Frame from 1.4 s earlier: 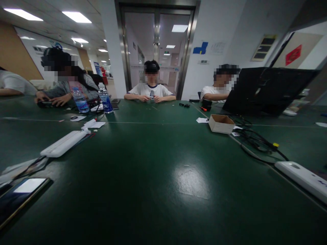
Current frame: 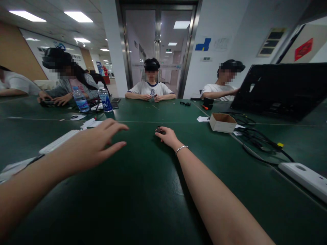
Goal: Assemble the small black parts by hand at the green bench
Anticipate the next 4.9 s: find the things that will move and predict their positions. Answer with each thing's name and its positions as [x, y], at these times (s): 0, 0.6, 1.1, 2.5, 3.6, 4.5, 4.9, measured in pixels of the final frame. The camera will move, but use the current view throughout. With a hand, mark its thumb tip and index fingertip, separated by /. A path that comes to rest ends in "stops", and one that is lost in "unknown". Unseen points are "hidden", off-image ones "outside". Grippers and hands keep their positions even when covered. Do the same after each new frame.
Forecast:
right hand: [156, 134]/[156, 131] [160, 136]/[157, 131] [162, 132]/[163, 126] [163, 131]/[162, 125] [162, 130]/[162, 126] [163, 129]/[162, 126] [163, 132]/[163, 126]

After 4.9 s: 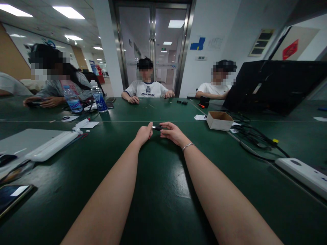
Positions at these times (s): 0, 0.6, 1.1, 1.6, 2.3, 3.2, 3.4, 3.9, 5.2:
left hand: [152, 122]/[151, 136] [156, 124]/[153, 132] [158, 127]/[155, 131] [156, 125]/[154, 134] [158, 126]/[156, 128] [155, 127]/[155, 126] stops

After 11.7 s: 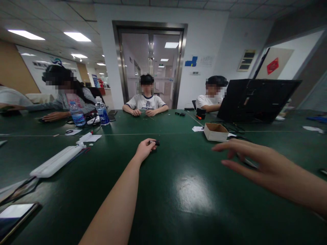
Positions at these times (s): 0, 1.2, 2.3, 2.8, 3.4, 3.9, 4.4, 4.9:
left hand: [154, 142]/[156, 141] [155, 138]/[155, 147] [155, 136]/[154, 148] [153, 136]/[153, 149] [154, 138]/[153, 147] [153, 138]/[152, 148] [156, 140]/[155, 140] [154, 140]/[155, 139]
right hand: [211, 158]/[203, 149] [158, 141]/[158, 140] [157, 142]/[158, 141] [158, 139]/[160, 141] [157, 140]/[159, 143] [157, 146]/[159, 141] [158, 141]/[161, 140] [158, 142]/[161, 141]

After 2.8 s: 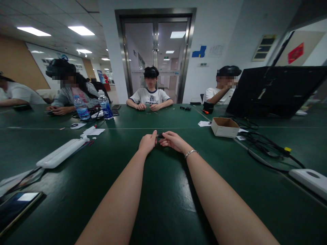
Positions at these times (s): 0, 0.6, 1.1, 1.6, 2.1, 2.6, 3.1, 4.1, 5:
left hand: [156, 130]/[156, 144] [156, 132]/[156, 142] [156, 132]/[155, 143] [159, 134]/[158, 135] [157, 135]/[157, 134] [155, 135]/[157, 134] [156, 134]/[158, 133] [159, 138]/[159, 131] [159, 138]/[157, 133]
right hand: [161, 134]/[163, 136] [160, 134]/[162, 138] [160, 141]/[162, 135] [161, 135]/[164, 135] [161, 136]/[164, 135] [161, 137]/[163, 135] [160, 137]/[164, 135] [163, 129]/[164, 138] [163, 131]/[163, 136]

